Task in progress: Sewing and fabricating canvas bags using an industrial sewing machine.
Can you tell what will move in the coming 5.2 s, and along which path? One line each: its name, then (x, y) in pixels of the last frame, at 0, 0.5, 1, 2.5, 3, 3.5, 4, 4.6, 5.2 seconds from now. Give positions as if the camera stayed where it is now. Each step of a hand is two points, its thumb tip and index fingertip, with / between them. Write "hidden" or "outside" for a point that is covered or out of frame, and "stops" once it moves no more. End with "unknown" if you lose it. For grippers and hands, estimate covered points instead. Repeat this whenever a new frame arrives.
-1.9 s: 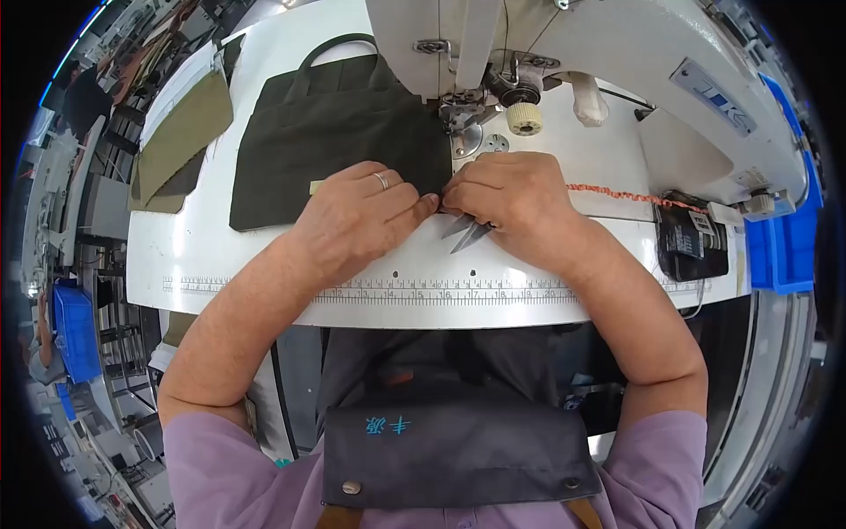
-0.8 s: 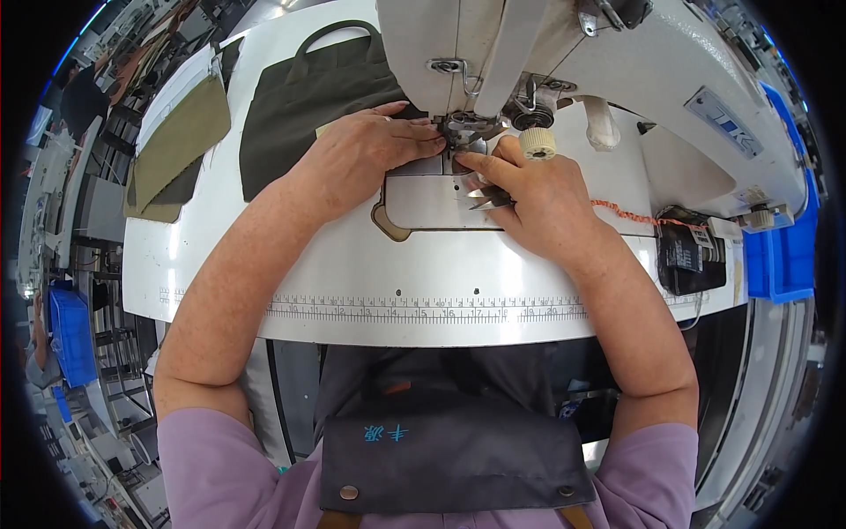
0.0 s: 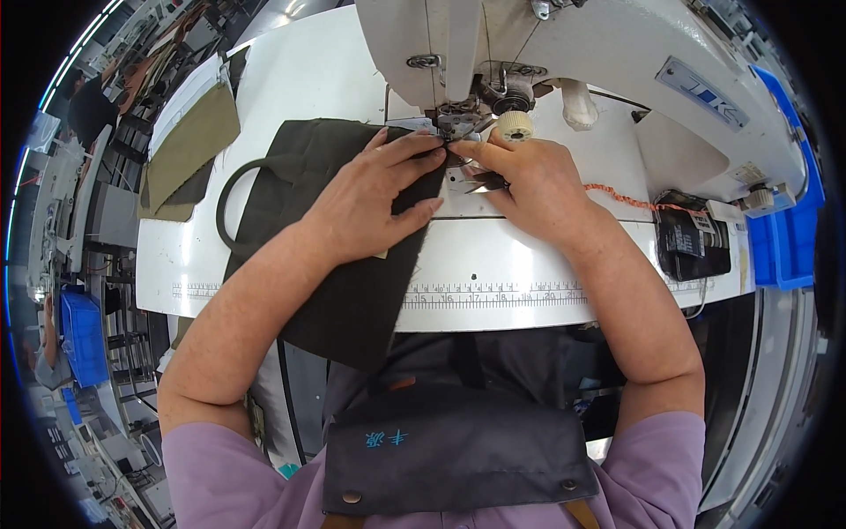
dark green canvas bag panel with handle: (337, 238) (349, 243) (354, 240) (359, 259) (361, 252) (363, 247) (365, 250) (363, 253) (359, 243)
black thread snips on an orange cord: (489, 181) (494, 179) (528, 134) (567, 140) stops
left hand: (433, 200)/(438, 159) (444, 194)/(441, 149) (441, 176)/(440, 140) (393, 324)/(415, 273) (409, 338)/(443, 299) (413, 333)/(453, 296) (425, 328)/(445, 288) (414, 329)/(436, 294) (377, 337)/(430, 298)
right hand: (485, 185)/(464, 151) (486, 186)/(467, 154) (517, 144)/(520, 122) (431, 339)/(437, 360) (433, 338)/(428, 354) (439, 344)/(437, 357) (443, 358)/(453, 359) (467, 345)/(457, 335) (471, 341)/(464, 333)

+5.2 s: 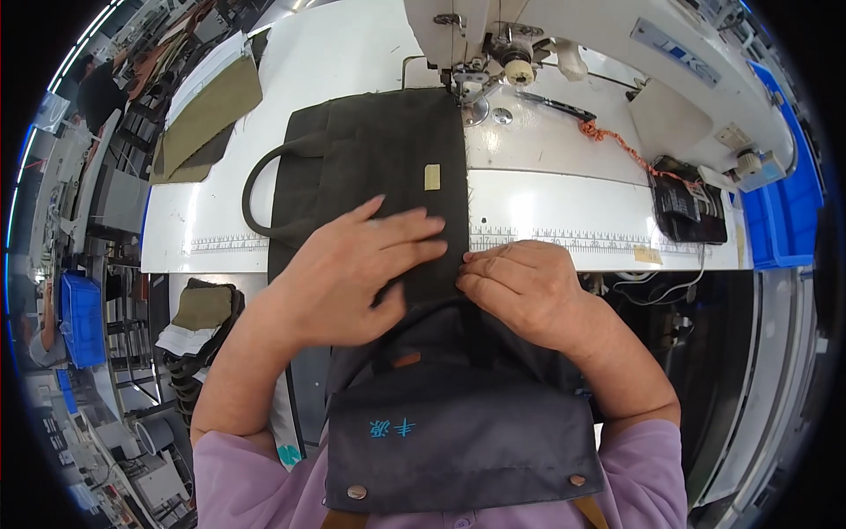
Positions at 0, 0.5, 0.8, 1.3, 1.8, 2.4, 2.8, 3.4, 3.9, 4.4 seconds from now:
dark green canvas bag panel with handle: (373, 192) (368, 163) (373, 128) (368, 87) (370, 87) (366, 74) (368, 73) (346, 93) (346, 89) (350, 179)
left hand: (385, 287)/(439, 247) (446, 210)/(462, 165) (444, 169)/(458, 128) (432, 108)/(432, 95) (427, 155)/(446, 138) (429, 126)/(446, 116) (418, 112)/(437, 95) (416, 143)/(446, 116) (421, 143)/(442, 107) (439, 193)/(445, 140)
right hand: (479, 290)/(473, 279) (474, 244)/(475, 238) (477, 200)/(484, 194) (460, 142)/(465, 138) (473, 147)/(473, 140) (478, 135)/(474, 124) (479, 131)/(477, 121) (480, 130)/(470, 121) (483, 128)/(478, 120) (480, 131)/(469, 120)

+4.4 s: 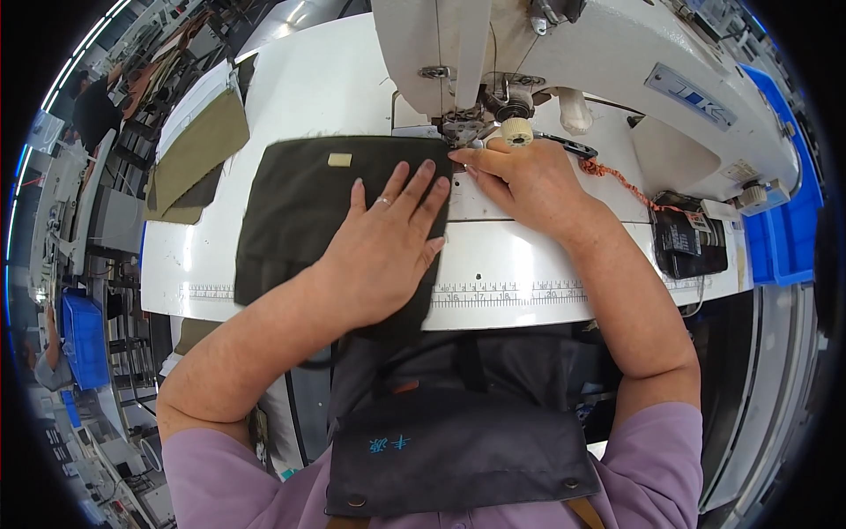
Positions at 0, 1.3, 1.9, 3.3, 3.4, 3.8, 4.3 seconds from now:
dark green canvas bag panel with handle: (344, 227) (357, 193) (355, 164) (329, 173) (317, 203) (309, 265) (236, 406)
left hand: (435, 240)/(440, 182) (423, 211)/(442, 188) (424, 198)/(438, 168) (414, 222)/(419, 162) (394, 284)/(406, 214) (304, 370)/(285, 331) (145, 460)/(165, 452)
right hand: (476, 172)/(465, 160) (485, 191)/(466, 183) (476, 199)/(466, 193) (482, 160)/(477, 151) (481, 160)/(479, 152) (485, 153)/(480, 142) (503, 135)/(502, 127)

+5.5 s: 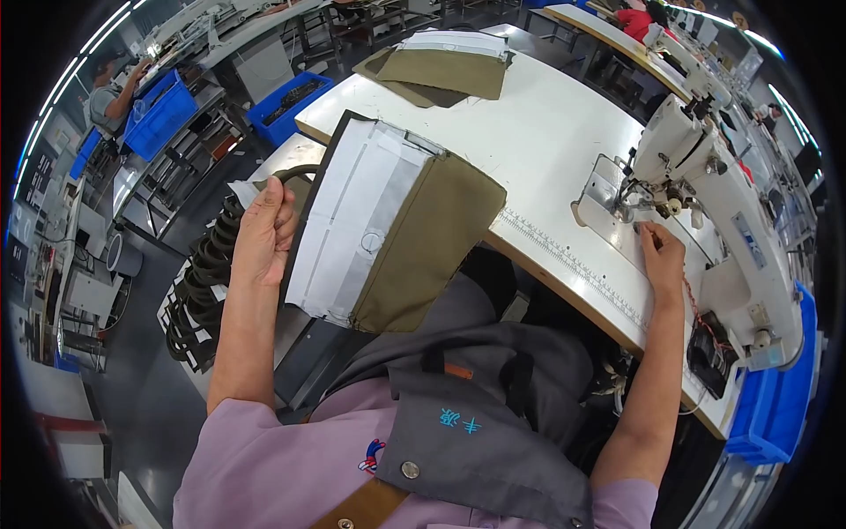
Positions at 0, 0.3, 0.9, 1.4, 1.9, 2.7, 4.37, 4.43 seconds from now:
dark green canvas bag panel with handle: (386, 225) (382, 224) (373, 233) (368, 236) (362, 239) (344, 277) (279, 194) (278, 193)
left hand: (270, 176)/(287, 198) (268, 179)/(285, 200) (268, 186)/(285, 206) (272, 192)/(288, 210) (270, 194)/(284, 211) (309, 232)/(315, 248) (253, 204)/(243, 202) (247, 203)/(238, 203)
right hand: (643, 228)/(641, 226) (643, 229)/(642, 226) (644, 229)/(642, 224) (644, 228)/(643, 224) (645, 228)/(644, 224) (650, 228)/(648, 223) (663, 236)/(661, 231) (662, 235)/(659, 230)

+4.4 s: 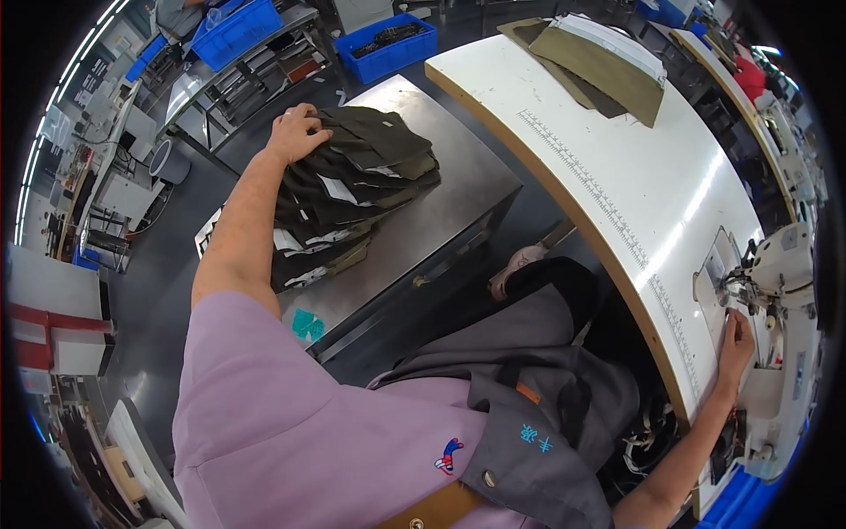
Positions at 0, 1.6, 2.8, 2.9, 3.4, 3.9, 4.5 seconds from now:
dark green canvas bag panel with handle: (601, 62) (590, 57) (607, 232) (609, 236) (599, 309) (620, 256) (612, 259)
left hand: (331, 139)/(319, 136) (645, 90)/(632, 46) (592, 105)/(588, 101) (614, 147)/(611, 129) (627, 333)/(655, 282) (661, 270)/(680, 225) (682, 314)/(690, 294)
right hand: (733, 316)/(732, 309) (709, 319)/(710, 313) (714, 307)/(715, 299) (714, 303)/(714, 295) (716, 303)/(715, 298) (708, 310)/(707, 303) (697, 322)/(696, 308)

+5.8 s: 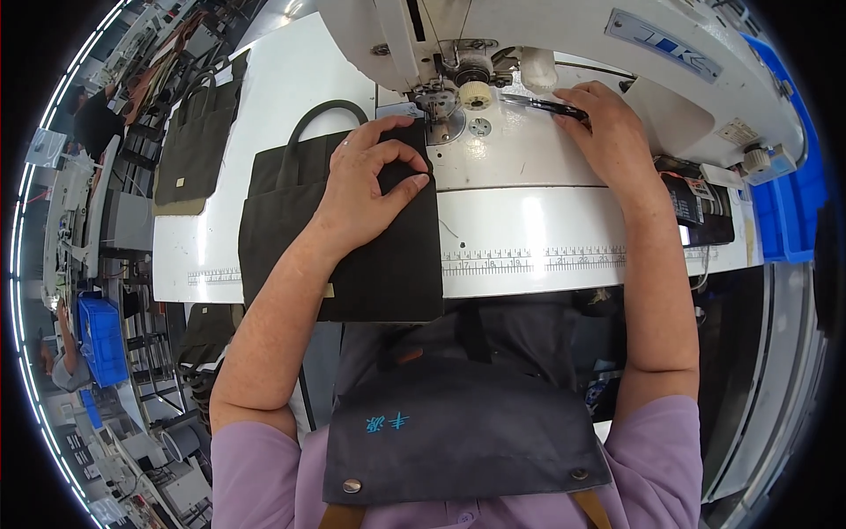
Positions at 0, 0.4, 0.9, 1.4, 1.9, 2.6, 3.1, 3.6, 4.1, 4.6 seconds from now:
dark green canvas bag panel with handle: (344, 227) (346, 228) (345, 230) (345, 232) (343, 230) (344, 231) (346, 230) (354, 200) (356, 191) (355, 191)
black thread snips on an orange cord: (550, 107) (506, 125) (459, 153) (449, 164) (445, 162) (445, 164) (450, 162) (477, 141) (489, 143) (479, 161)
left hand: (416, 179)/(414, 168) (421, 176)/(415, 167) (420, 175)/(407, 171) (419, 177)/(406, 175) (418, 173)/(408, 164) (421, 168)/(413, 155) (426, 209)/(421, 167) (429, 166)/(424, 132) (430, 156)/(427, 124) (430, 157)/(426, 125)
right hand: (559, 117)/(561, 102) (521, 133)/(513, 117) (467, 158)/(465, 141) (463, 172)/(462, 163) (462, 167)/(461, 156) (466, 171)/(472, 164) (465, 171)/(462, 152) (469, 153)/(476, 131) (476, 151)/(458, 134) (476, 158)/(450, 135)

